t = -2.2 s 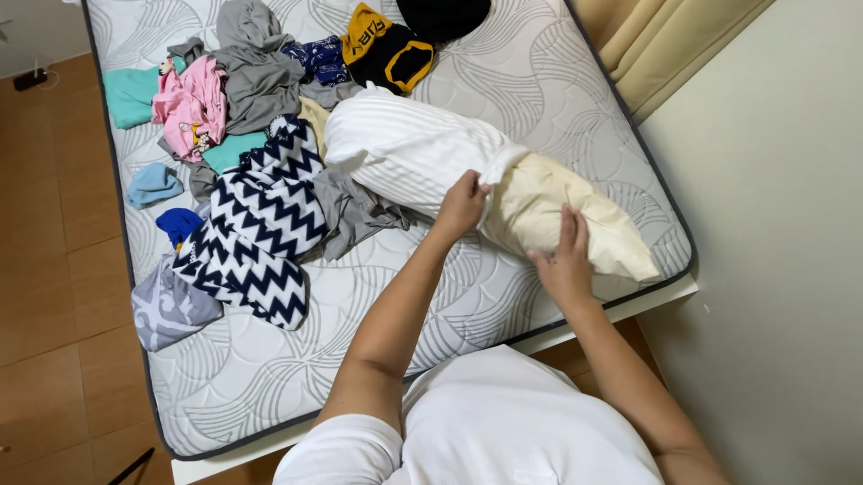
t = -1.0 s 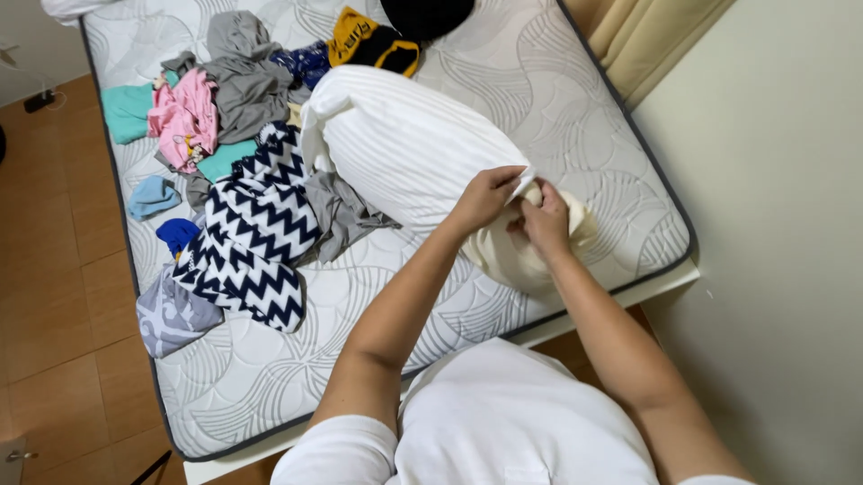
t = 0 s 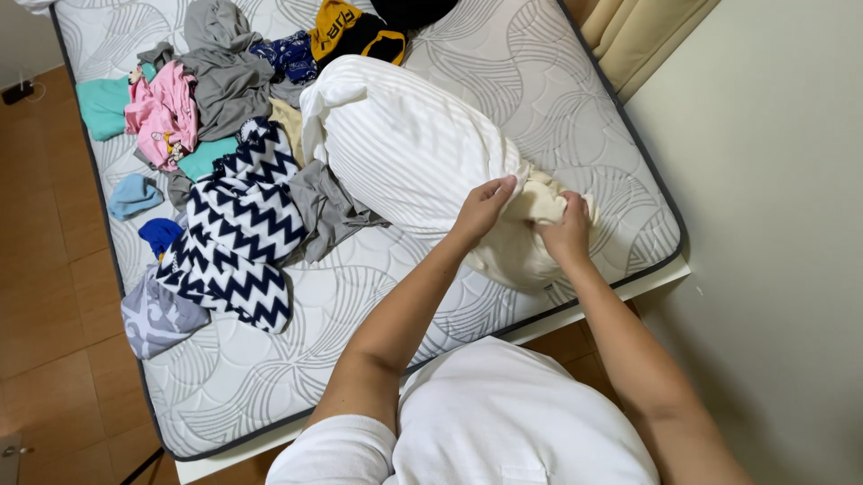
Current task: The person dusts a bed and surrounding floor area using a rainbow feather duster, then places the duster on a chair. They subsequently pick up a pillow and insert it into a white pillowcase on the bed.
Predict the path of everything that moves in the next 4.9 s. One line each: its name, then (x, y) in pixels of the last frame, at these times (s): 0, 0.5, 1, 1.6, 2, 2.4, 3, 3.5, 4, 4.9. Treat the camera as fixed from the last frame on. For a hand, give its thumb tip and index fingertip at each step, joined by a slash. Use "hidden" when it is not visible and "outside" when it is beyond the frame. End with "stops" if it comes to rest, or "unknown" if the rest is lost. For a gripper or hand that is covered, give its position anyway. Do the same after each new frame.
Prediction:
cream pillow: (523, 232) (529, 221) (519, 211) (520, 209) (512, 204) (530, 166) (547, 164) (549, 161) (531, 162) (491, 195)
white striped pillowcase: (407, 145) (398, 118) (386, 147) (394, 142) (403, 126) (406, 119) (421, 128) (425, 124) (409, 127) (369, 123)
left hand: (512, 181)/(519, 181) (547, 167)/(542, 155) (508, 163)/(499, 158) (482, 208)/(474, 204) (468, 209)/(455, 198) (469, 190)/(468, 189) (507, 196)/(507, 196) (482, 222)/(473, 206) (450, 203)/(449, 199) (450, 166)/(439, 159)
right hand: (526, 225)/(558, 190) (532, 165)/(517, 168) (516, 182)/(531, 150) (525, 177)/(530, 155) (535, 152)/(540, 127) (518, 196)/(526, 168) (510, 222)/(514, 196) (494, 253)/(503, 215) (510, 220)/(501, 204) (508, 176)/(511, 161)

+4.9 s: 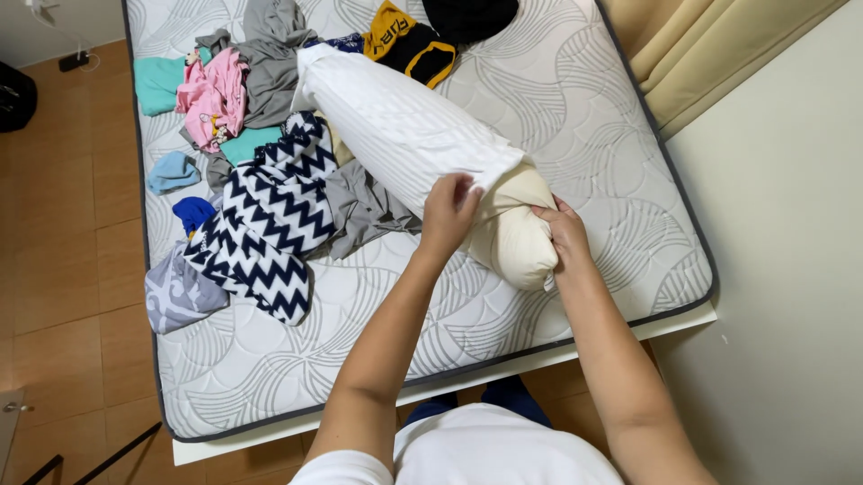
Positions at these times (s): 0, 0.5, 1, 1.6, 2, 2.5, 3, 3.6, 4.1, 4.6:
cream pillow: (515, 222) (532, 226) (517, 272) (520, 264) (512, 272) (537, 266) (540, 271) (526, 306) (556, 279) (598, 254)
white striped pillowcase: (405, 135) (431, 125) (438, 147) (430, 150) (425, 158) (452, 162) (449, 164) (463, 172) (477, 166) (506, 160)
left hand: (479, 189)/(469, 180) (485, 189)/(479, 185) (536, 212)/(539, 200) (539, 202)/(528, 193) (534, 233)/(540, 224) (530, 246)/(516, 241) (550, 232)/(539, 206) (577, 257)/(575, 250) (517, 281)/(513, 265) (536, 263)/(535, 263)
right hand: (534, 205)/(538, 190) (554, 212)/(578, 190) (519, 227)/(528, 218) (520, 267)/(539, 238) (518, 266)/(533, 237) (551, 261)/(579, 242) (535, 289)/(571, 261) (541, 273)/(544, 253) (569, 273)/(606, 249) (561, 270)/(585, 258)

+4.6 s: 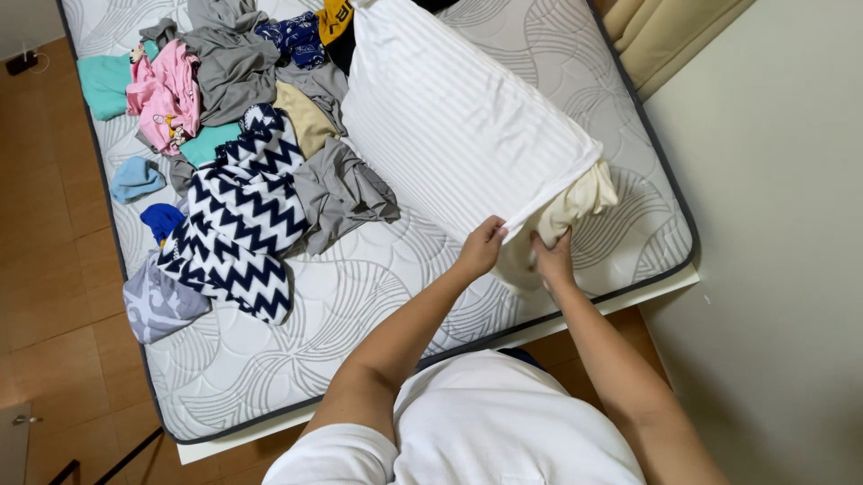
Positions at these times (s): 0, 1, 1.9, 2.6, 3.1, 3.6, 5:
cream pillow: (566, 213) (513, 184) (499, 214) (496, 161) (483, 176) (499, 165) (528, 222)
white striped pillowcase: (461, 128) (366, 175) (369, 163) (347, 161) (325, 167) (344, 158) (380, 182)
left hand: (505, 231)/(506, 231) (491, 197)/(491, 192) (444, 257)/(437, 253) (452, 220)/(457, 221) (441, 186)/(445, 185) (459, 234)/(454, 229) (507, 244)/(498, 244)
right hand: (532, 234)/(555, 218) (504, 215)/(512, 198) (498, 255)/(501, 246) (468, 219)/(473, 193) (461, 194)/(465, 172) (481, 172)/(482, 149) (533, 231)/(529, 235)

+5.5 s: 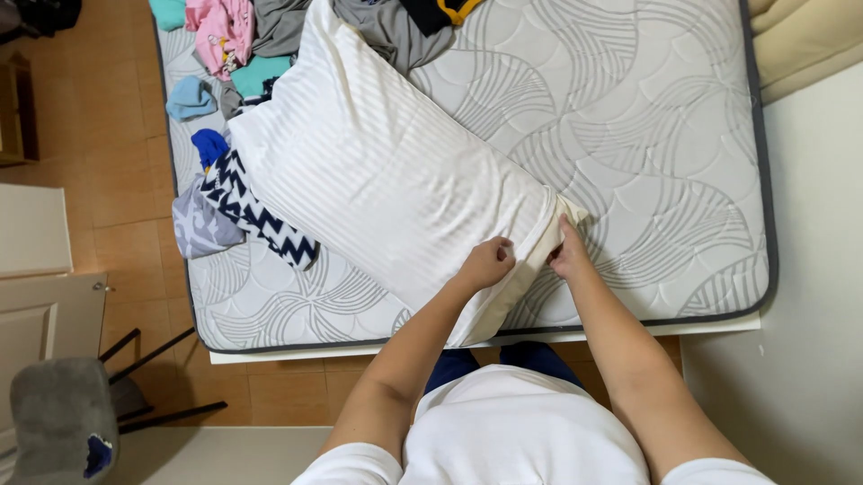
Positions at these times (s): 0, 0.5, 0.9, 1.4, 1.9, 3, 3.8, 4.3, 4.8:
cream pillow: (533, 263) (543, 177) (518, 202) (518, 199) (516, 204) (542, 262) (535, 275) (530, 283) (564, 248)
white striped pillowcase: (391, 182) (373, 172) (327, 215) (338, 213) (338, 238) (372, 231) (368, 218) (386, 192) (420, 159)
left hand: (510, 260)/(508, 246) (507, 235)/(501, 208) (482, 172)/(460, 175) (486, 191)/(483, 183) (495, 198)/(495, 188) (487, 222)/(473, 197) (475, 192)/(468, 198) (505, 154)/(505, 150) (548, 240)/(545, 240)
right hand: (563, 213)/(547, 219) (543, 165)/(551, 144) (519, 212)/(531, 189) (538, 208)/(549, 198) (531, 204)/(521, 184) (558, 176)/(559, 184) (553, 217)/(558, 214) (574, 198)/(566, 199) (599, 200)/(595, 201)

